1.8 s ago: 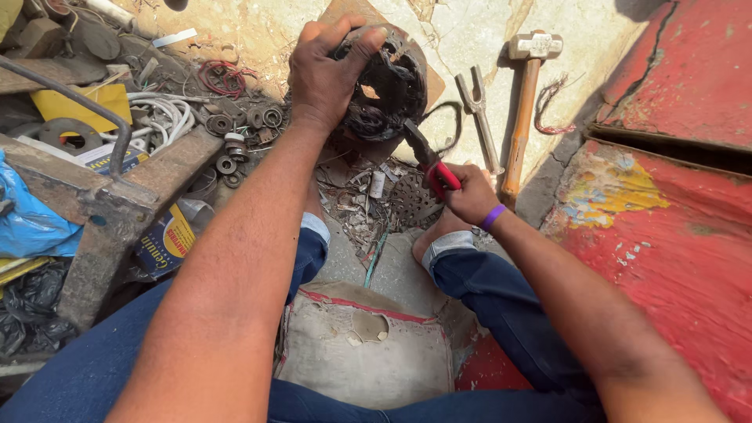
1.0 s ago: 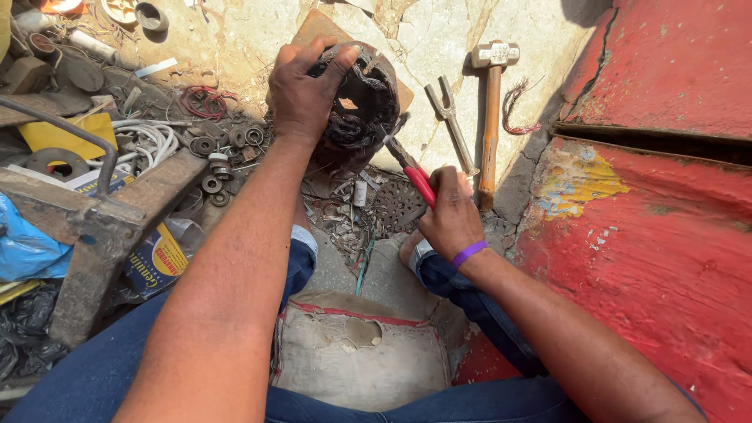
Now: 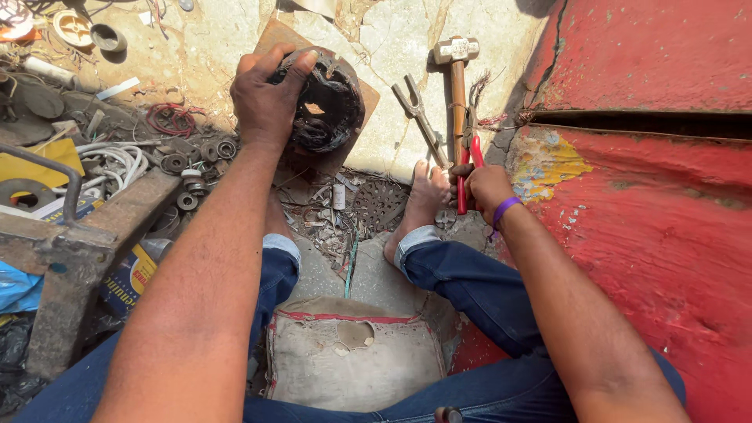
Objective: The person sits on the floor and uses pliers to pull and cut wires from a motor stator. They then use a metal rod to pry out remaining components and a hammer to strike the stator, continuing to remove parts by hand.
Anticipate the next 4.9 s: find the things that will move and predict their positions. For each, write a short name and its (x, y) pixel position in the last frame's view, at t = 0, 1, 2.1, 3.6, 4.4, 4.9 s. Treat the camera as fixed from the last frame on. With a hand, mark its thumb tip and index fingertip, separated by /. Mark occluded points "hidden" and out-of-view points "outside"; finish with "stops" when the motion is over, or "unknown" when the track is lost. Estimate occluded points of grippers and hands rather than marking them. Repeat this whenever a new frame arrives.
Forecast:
black cylindrical motor stator: (322, 103) (315, 81) (315, 81) (315, 81) (340, 75) (314, 106)
red-handled pliers: (468, 150) (430, 265) (420, 295) (394, 271) (387, 273) (402, 265)
left hand: (316, 58)/(295, 49) outside outside (334, 123)/(288, 103) (323, 85)/(320, 30) (333, 86)/(281, 55)
right hand: (465, 187)/(455, 171) (425, 298)/(421, 296) (420, 326)/(417, 317) (403, 301)/(401, 291) (405, 317)/(402, 307) (416, 305)/(403, 285)

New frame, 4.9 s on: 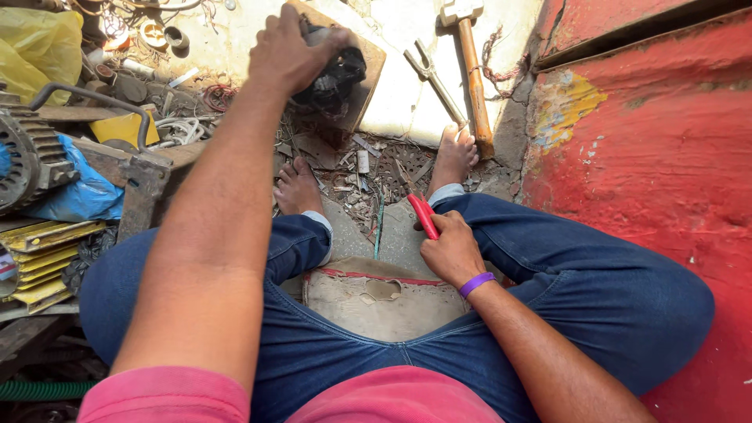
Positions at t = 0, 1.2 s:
red-handled pliers: (416, 206) (386, 164)
right hand: (432, 242)/(419, 226) (406, 186)/(403, 170)

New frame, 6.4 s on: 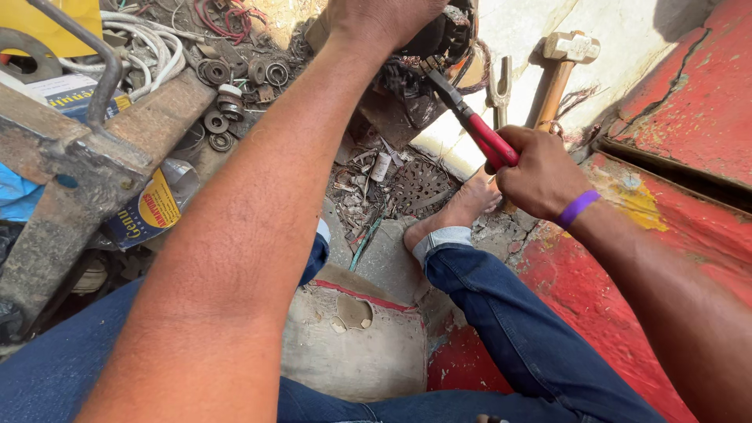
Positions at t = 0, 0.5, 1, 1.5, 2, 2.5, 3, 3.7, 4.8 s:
black cylindrical motor stator: hidden hidden hidden (422, 25) (416, 26) (419, 30) (419, 24) (428, 36) (414, 43)
red-handled pliers: (472, 121) (451, 130) (438, 134) (444, 118) (452, 120) (458, 116) (451, 128) (424, 141) (446, 124)
right hand: (505, 169)/(495, 144) (476, 174)/(458, 169) (463, 169)/(440, 147) (482, 175)/(482, 160) (482, 174)/(487, 144) (496, 154)/(501, 138) (483, 172)/(469, 169) (444, 174)/(424, 148) (477, 173)/(486, 155)

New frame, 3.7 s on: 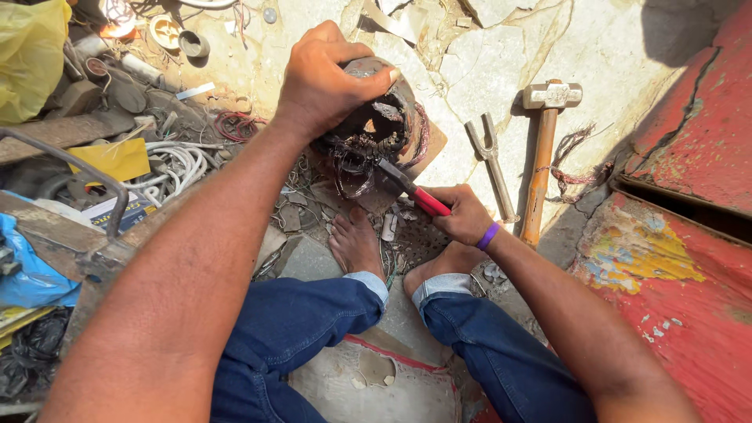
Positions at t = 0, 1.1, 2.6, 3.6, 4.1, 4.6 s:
red-handled pliers: (414, 190) (413, 180) (419, 174) (418, 192) (424, 175) (424, 182)
long wavy copper wire bundle: (422, 132) (422, 132) (422, 132) (438, 139) (428, 130) (428, 130)
left hand: (391, 80)/(374, 62) (389, 77)/(366, 66) (381, 74)/(357, 62) (377, 60)/(353, 52) stops
right hand: (437, 219)/(415, 197) (448, 221)/(456, 203) (456, 217)/(454, 196) (433, 209)/(423, 209) (463, 215)/(451, 185) (441, 207)/(435, 207)

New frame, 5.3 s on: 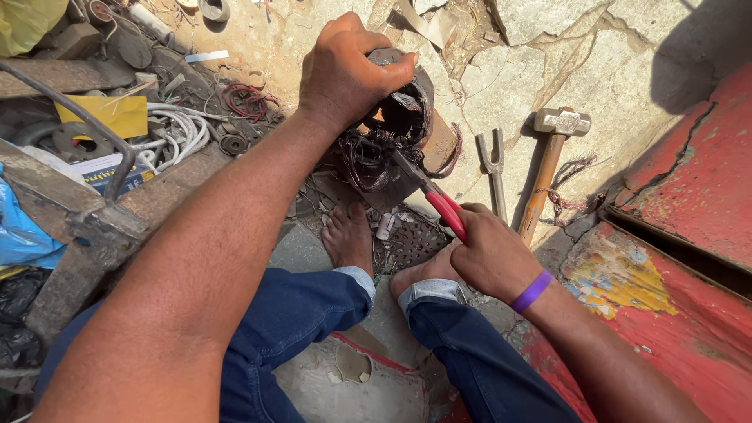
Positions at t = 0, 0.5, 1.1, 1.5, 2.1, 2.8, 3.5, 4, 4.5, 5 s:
red-handled pliers: (432, 194) (429, 185) (444, 194) (448, 226) (674, 203) (519, 198) (441, 187) (424, 184) stops
long wavy copper wire bundle: (455, 153) (459, 148) (462, 135) (486, 151) (717, 151) (596, 160) stops
right hand: (460, 246)/(451, 228) (453, 232)/(442, 221) (465, 236)/(454, 226) (461, 262)/(458, 241) (623, 250)/(618, 244) (509, 271)/(511, 250) (468, 236)/(463, 189) (459, 225)/(458, 186) (438, 220)/(428, 193) (445, 229)/(453, 207)

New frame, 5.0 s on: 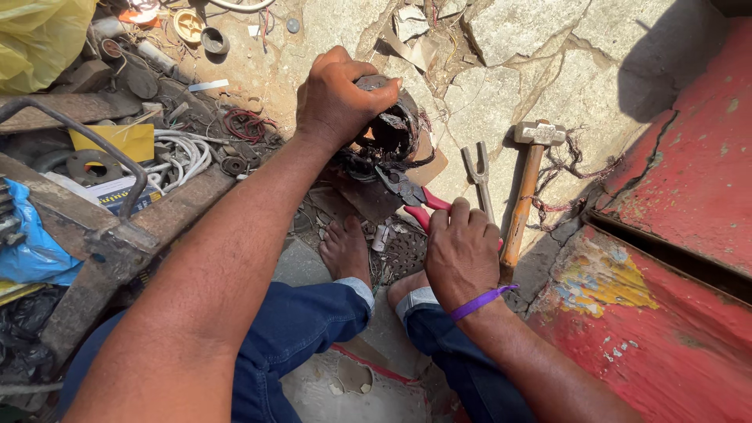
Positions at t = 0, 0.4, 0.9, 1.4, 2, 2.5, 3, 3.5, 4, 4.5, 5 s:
black cylindrical motor stator: (381, 127) (385, 131) (383, 125) (380, 134) (390, 139) (372, 133) (372, 133) (372, 133) (372, 133) (372, 133) (383, 115)
red-handled pliers: (415, 197) (416, 207) (421, 192) (423, 232) (527, 254) (566, 239) (636, 275) (651, 315) (695, 366) outside (452, 293)
thin curved copper wire bundle: (430, 147) (434, 153) (430, 151) (411, 177) (509, 163) (555, 171) (650, 144) (640, 156) (578, 124) stops
left hand: (394, 86)/(371, 77) (399, 85)/(380, 75) (398, 83)/(376, 76) (393, 89)/(376, 83) (402, 125)/(373, 91) (375, 319)/(381, 261) outside outside outside outside (372, 127)/(367, 58)
right hand: (439, 236)/(446, 215) (424, 231)/(416, 224) (444, 239)/(448, 212) (443, 263)/(425, 242) (530, 298)/(523, 284) (558, 269)/(558, 270) (598, 284)/(595, 273) (644, 325)/(631, 296) (655, 384)/(661, 336) outside (453, 345)/(447, 336)

